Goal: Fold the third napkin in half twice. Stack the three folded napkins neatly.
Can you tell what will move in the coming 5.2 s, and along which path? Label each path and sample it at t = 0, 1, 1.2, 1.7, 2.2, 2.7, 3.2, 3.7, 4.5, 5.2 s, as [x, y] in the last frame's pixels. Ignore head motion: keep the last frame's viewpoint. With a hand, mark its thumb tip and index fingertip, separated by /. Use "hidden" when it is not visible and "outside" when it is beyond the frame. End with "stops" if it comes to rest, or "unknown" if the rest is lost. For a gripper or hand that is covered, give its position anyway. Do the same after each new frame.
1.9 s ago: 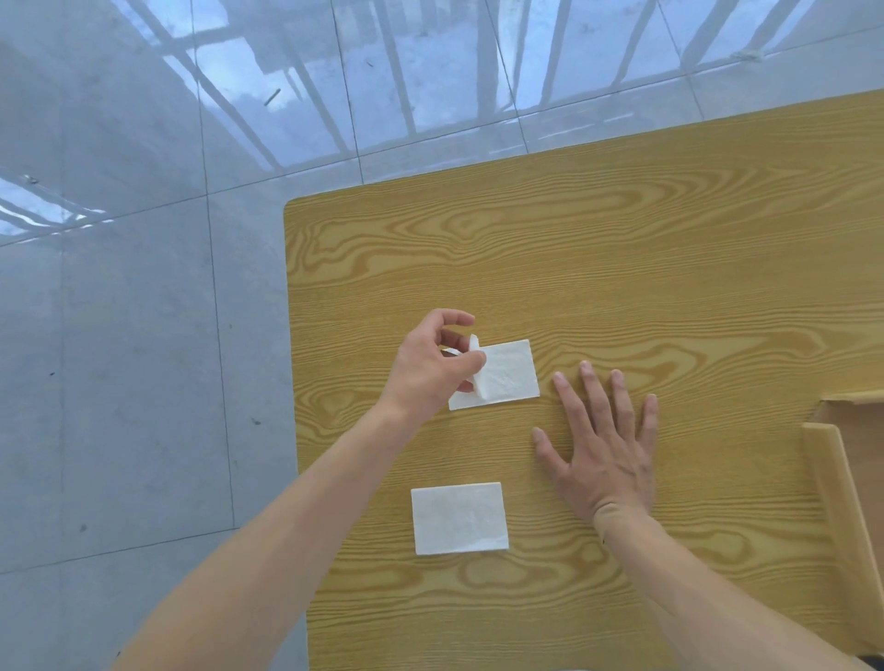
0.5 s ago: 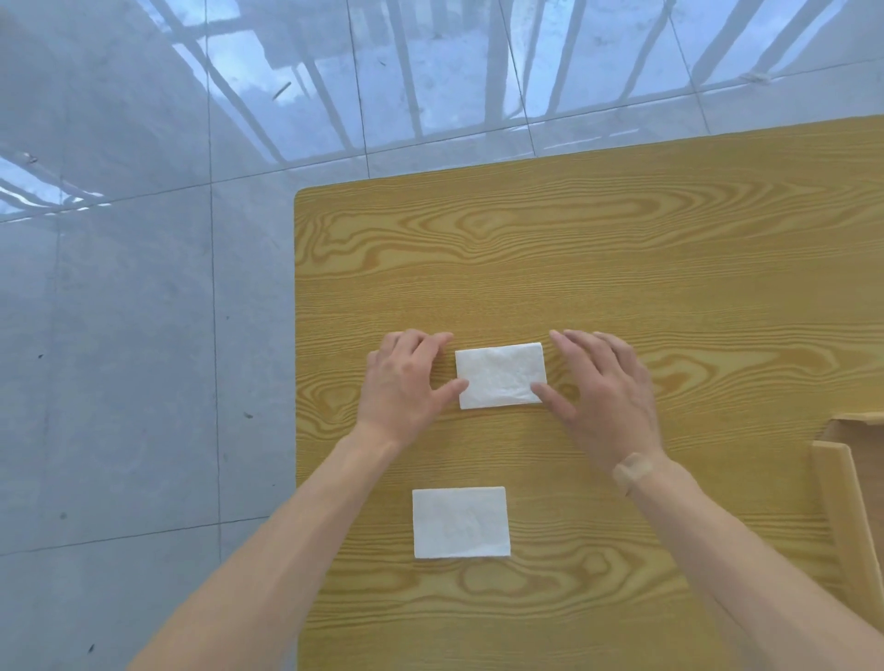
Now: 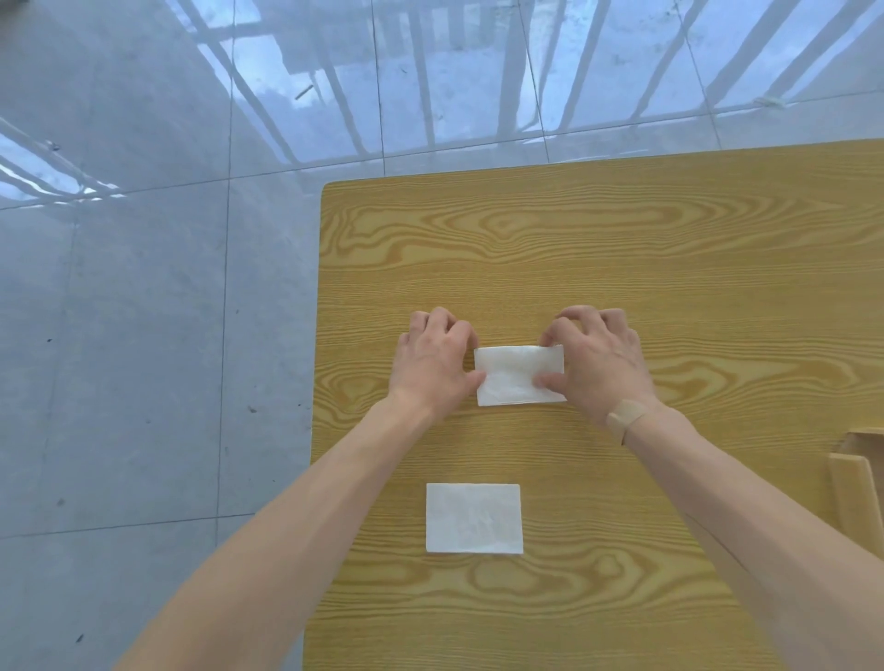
white paper napkin: [518, 375] [500, 383] [501, 385] [486, 427] [477, 518] [475, 522] stops
left hand: [483, 366]/[472, 344] [462, 384]/[460, 382] [463, 388]/[462, 385] [442, 425]/[448, 425] [438, 517]/[442, 519] [435, 513]/[432, 526] [435, 511]/[424, 525] [442, 512]/[425, 499] [453, 509]/[438, 494] [439, 530]/[440, 522]
right hand: [538, 376]/[546, 343] [525, 394]/[535, 383] [524, 397]/[529, 391] [521, 443]/[526, 437] [513, 516]/[514, 507] [509, 518]/[517, 502] [509, 521]/[519, 487] [503, 523]/[515, 476] [497, 514]/[493, 481] [504, 537]/[503, 528]

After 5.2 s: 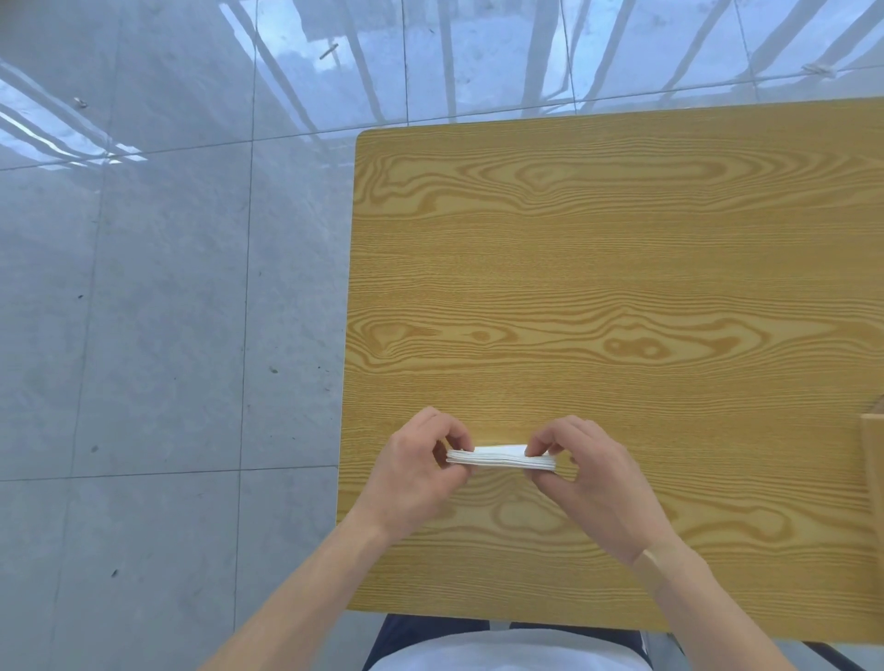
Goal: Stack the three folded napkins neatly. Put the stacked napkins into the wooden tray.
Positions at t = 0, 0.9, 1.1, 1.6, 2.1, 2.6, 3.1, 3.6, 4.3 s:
white paper napkin: [500, 461] [507, 445] [507, 436] [539, 432] [748, 514] outside outside outside outside
folded white paper napkin stack: [500, 454] [507, 438] [507, 427] hidden hidden hidden hidden hidden hidden
left hand: [468, 465]/[470, 457] [472, 451]/[469, 436] [473, 443]/[469, 435] [491, 421]/[497, 423] [690, 490]/[692, 495] outside outside outside outside
right hand: [531, 474]/[532, 464] [535, 460]/[532, 442] [533, 450]/[535, 436] [572, 451]/[577, 435] [812, 557]/[817, 532] outside outside outside outside

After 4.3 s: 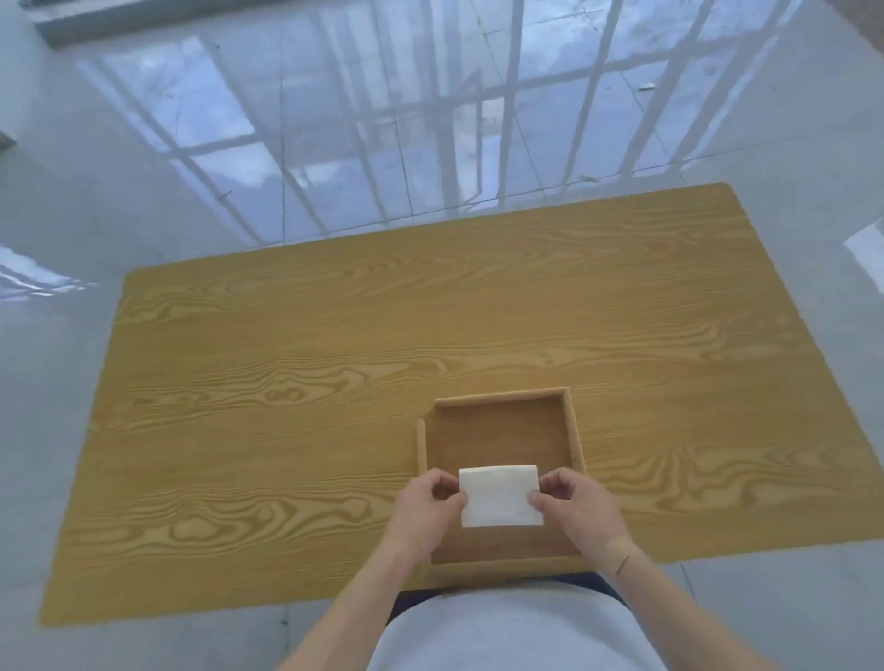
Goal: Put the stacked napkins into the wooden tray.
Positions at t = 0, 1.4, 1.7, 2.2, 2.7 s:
left hand: [464, 494]/[467, 492] [465, 519]/[460, 458] [466, 522]/[461, 468] [470, 537]/[464, 480] [468, 536]/[466, 478]
right hand: [528, 493]/[535, 496] [536, 527]/[528, 462] [539, 539]/[530, 476] [543, 552]/[538, 488] [542, 543]/[538, 480]

